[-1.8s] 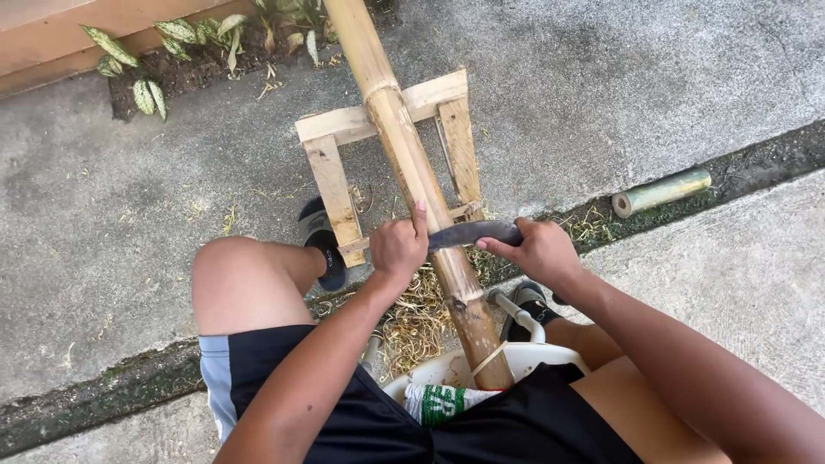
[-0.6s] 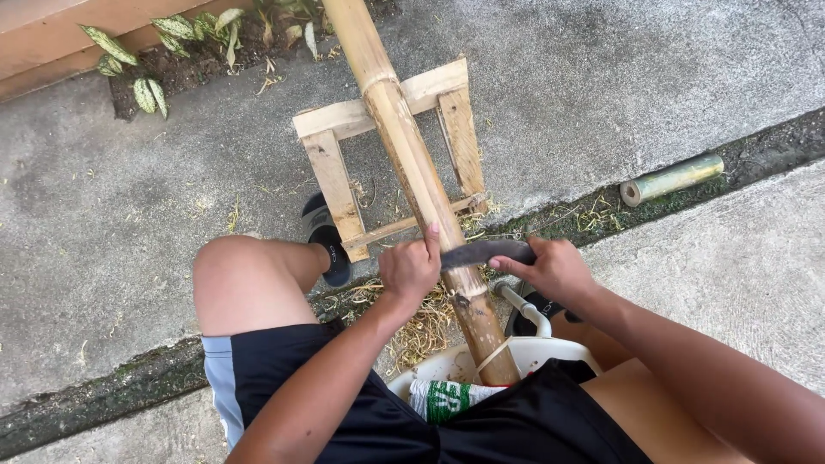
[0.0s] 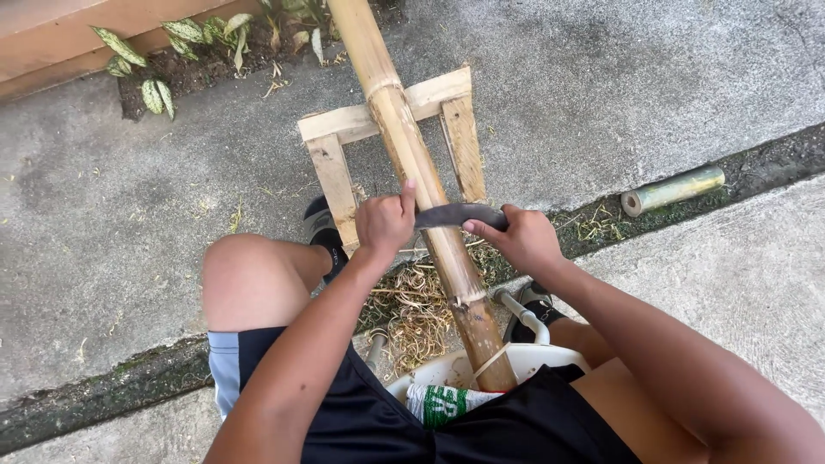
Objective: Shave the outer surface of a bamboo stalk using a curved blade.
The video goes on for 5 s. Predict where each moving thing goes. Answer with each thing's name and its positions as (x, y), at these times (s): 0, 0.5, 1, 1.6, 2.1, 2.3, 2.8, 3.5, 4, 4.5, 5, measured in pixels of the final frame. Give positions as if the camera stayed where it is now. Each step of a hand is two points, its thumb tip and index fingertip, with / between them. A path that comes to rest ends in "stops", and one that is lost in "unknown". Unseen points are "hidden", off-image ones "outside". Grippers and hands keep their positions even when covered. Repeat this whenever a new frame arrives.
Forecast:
curved blade with wooden handle: (485, 214) (507, 256) (516, 270) (450, 139) (432, 91) (448, 123) (477, 192) (487, 234) (433, 88) (452, 125) (475, 193)
left hand: (412, 182)/(403, 222) (437, 232)/(431, 270) (445, 248)/(436, 286) (382, 106)/(378, 146) (362, 69)/(367, 108) (377, 103)/(381, 140) (406, 171)/(406, 208) (421, 208)/(420, 240) (372, 69)/(373, 111) (384, 109)/(390, 144) (406, 173)/(409, 209)
right hand: (467, 230)/(506, 238) (494, 273)/(530, 279) (504, 285)/(539, 286) (434, 156)/(477, 169) (412, 106)/(455, 118) (434, 143)/(475, 154) (462, 211)/(502, 223) (476, 252)/(511, 259) (413, 107)/(460, 112) (438, 149)/(484, 156) (459, 213)/(507, 218)

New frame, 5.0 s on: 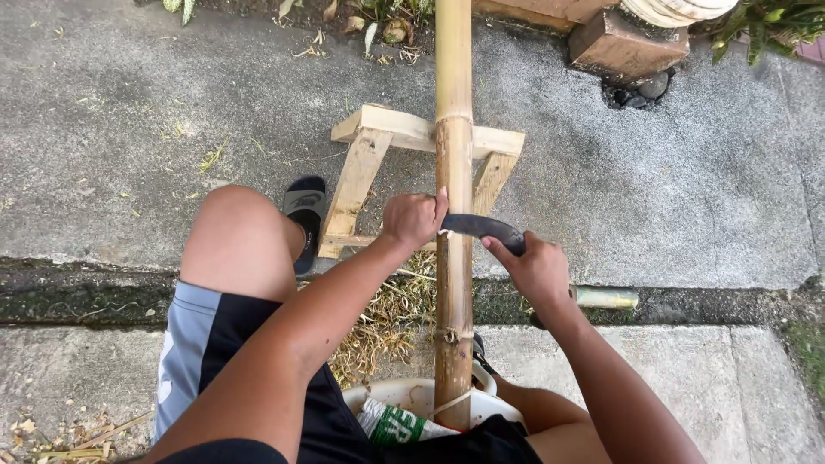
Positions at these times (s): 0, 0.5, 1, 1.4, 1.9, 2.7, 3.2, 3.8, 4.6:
curved blade with wooden handle: (503, 232) (495, 324) (498, 275) (492, 306) (488, 299) (480, 297) (491, 279) (539, 224) (544, 180)
left hand: (446, 189)/(430, 222) (433, 285)/(421, 314) (453, 234)/(433, 265) (443, 265)/(424, 292) (434, 258)/(416, 287) (430, 251)/(412, 282) (447, 233)/(421, 260) (453, 250)/(431, 243) (471, 295)/(472, 268)
right hand: (485, 245)/(521, 264) (478, 333)/(512, 339) (486, 287)/(506, 302) (476, 318)/(508, 330) (473, 314)/(506, 323) (466, 312)/(495, 321) (479, 288)/(507, 306) (540, 237)/(529, 258) (545, 194)/(546, 227)

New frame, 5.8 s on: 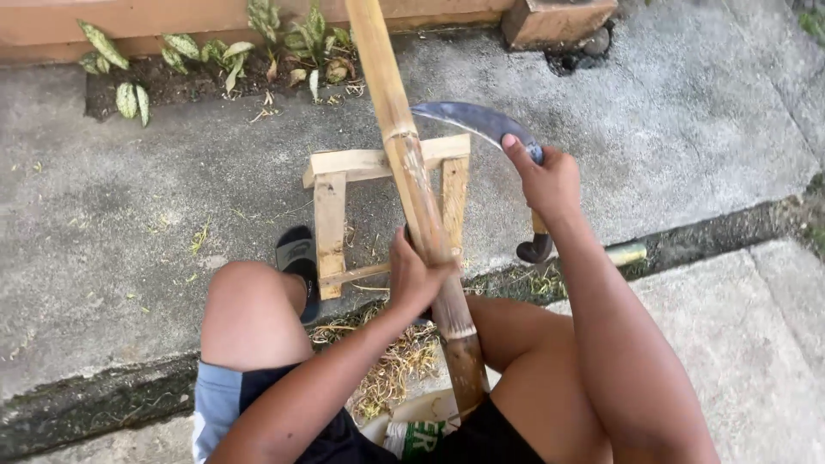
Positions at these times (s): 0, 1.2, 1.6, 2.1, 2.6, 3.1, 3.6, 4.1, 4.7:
curved blade with wooden handle: (509, 133) (560, 167) (515, 181) (514, 167) (612, 193) (588, 192) (535, 181) (527, 194) (488, 254)
long bamboo stalk: (416, 191) (412, 183) (415, 186) (417, 191) (415, 199) (431, 189) (419, 166) (409, 158) (405, 187)
left hand: (460, 263)/(397, 226) (440, 209)/(403, 193) (416, 153)/(401, 156) (415, 89)/(411, 111) (462, 284)/(410, 223) (472, 271)/(417, 222) (503, 365)/(452, 335) (458, 362)/(432, 327) (446, 393)/(421, 349)
right hand: (507, 143)/(523, 179) (564, 176)/(562, 205) (514, 192)/(528, 226) (504, 179)/(516, 213) (611, 201)/(593, 219) (587, 198)/(575, 221) (538, 190)/(530, 213) (532, 198)/(527, 223) (493, 217)/(483, 242)

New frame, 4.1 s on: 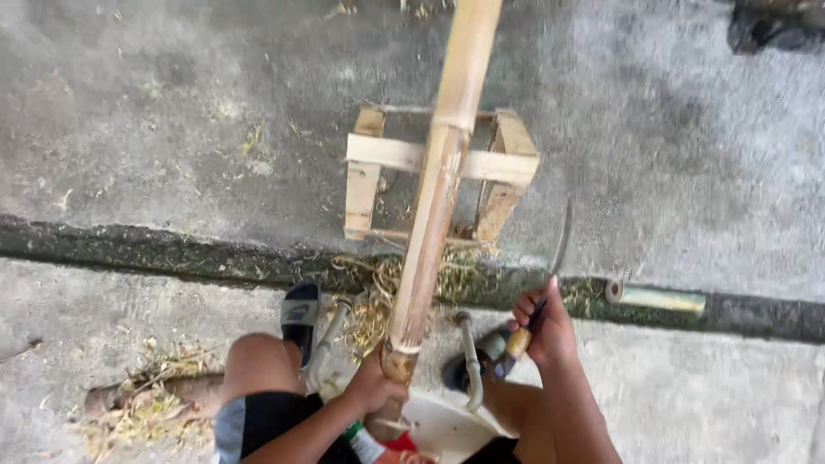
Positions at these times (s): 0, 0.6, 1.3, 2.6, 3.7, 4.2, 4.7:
curved blade with wooden handle: (556, 268) (483, 309) (469, 298) (445, 337) (455, 339) (454, 344) (450, 347)
long bamboo stalk: (438, 187) (416, 223) (397, 258) (381, 255) (380, 277) stops
left hand: (408, 392)/(405, 344) (390, 406)/(391, 353) (402, 402)/(384, 363) (397, 370)/(367, 341) unknown
right hand: (558, 276)/(539, 298) (504, 278)/(485, 295) (477, 295)/(460, 311) (454, 314)/(445, 334) (464, 338)/(450, 360) (463, 338)/(449, 360) (465, 330)/(450, 349)

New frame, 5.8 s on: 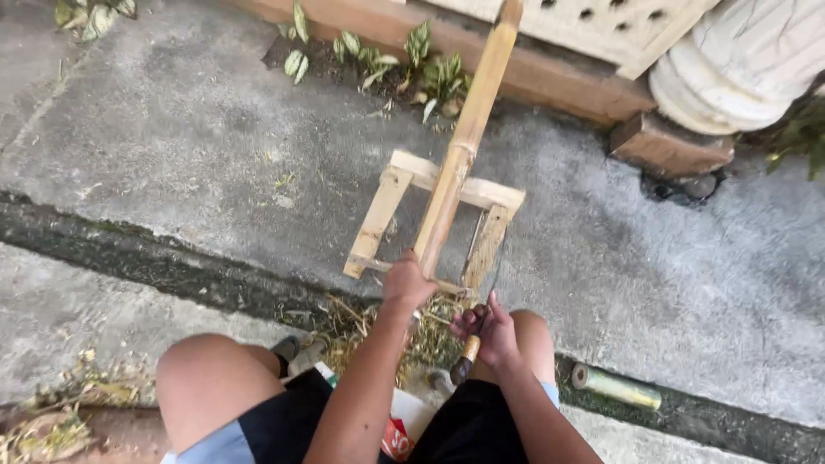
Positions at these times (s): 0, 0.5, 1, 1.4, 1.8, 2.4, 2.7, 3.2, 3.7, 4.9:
curved blade with wooden handle: (489, 304) (501, 206) (508, 170) (510, 171) (506, 170) (502, 171) (503, 174) (503, 174) (502, 176) (497, 182)
left hand: (434, 287)/(410, 261) (435, 291)/(413, 266) (447, 254)/(415, 249) (473, 112)/(459, 118) (487, 126)/(464, 149) (485, 125)/(459, 149) (479, 131)/(456, 157) (476, 133)/(458, 159) (475, 137)/(457, 161) (470, 141)/(453, 165)
right hand: (497, 291)/(483, 312) (503, 206)/(486, 226) (508, 175)/(514, 199) (505, 178)/(519, 203) (503, 173)/(516, 200) (498, 174)/(511, 198) (497, 176)/(512, 200) (497, 177)/(514, 199) (495, 177)/(511, 201) (490, 186)/(506, 210)

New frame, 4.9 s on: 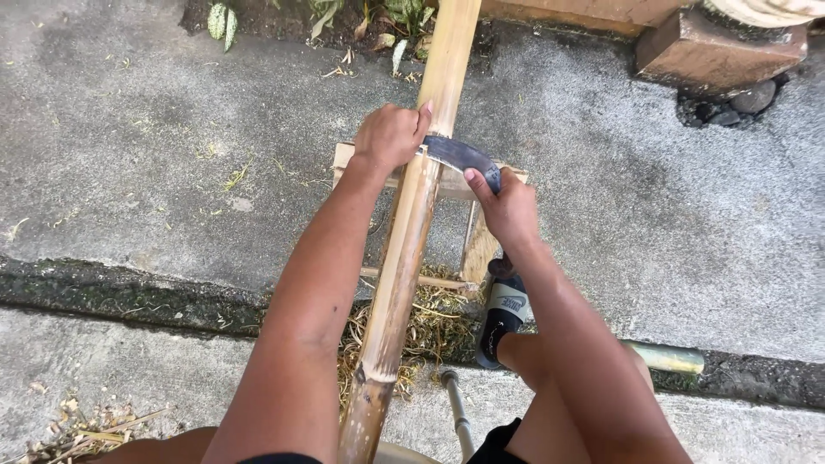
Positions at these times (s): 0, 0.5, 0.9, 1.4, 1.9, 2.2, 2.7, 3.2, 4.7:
curved blade with wooden handle: (476, 162) (473, 174) (472, 189) (461, 215) (454, 251) (448, 291) (443, 313) (442, 317) (437, 320)
left hand: (430, 107)/(413, 143) (425, 121)/(412, 152) (419, 144)/(407, 160) (412, 165)/(402, 191) (406, 202)/(396, 229) (399, 241)/(388, 274) (396, 267)/(386, 295) (395, 268)/(382, 304) (390, 268)/(377, 298)
right hand: (466, 174)/(492, 199) (462, 184)/(487, 207) (458, 198)/(486, 219) (450, 227)/(477, 246) (444, 264)/(470, 277) (438, 307)/(463, 314) (435, 329)/(462, 335) (434, 333)/(459, 338) (429, 333)/(455, 345)

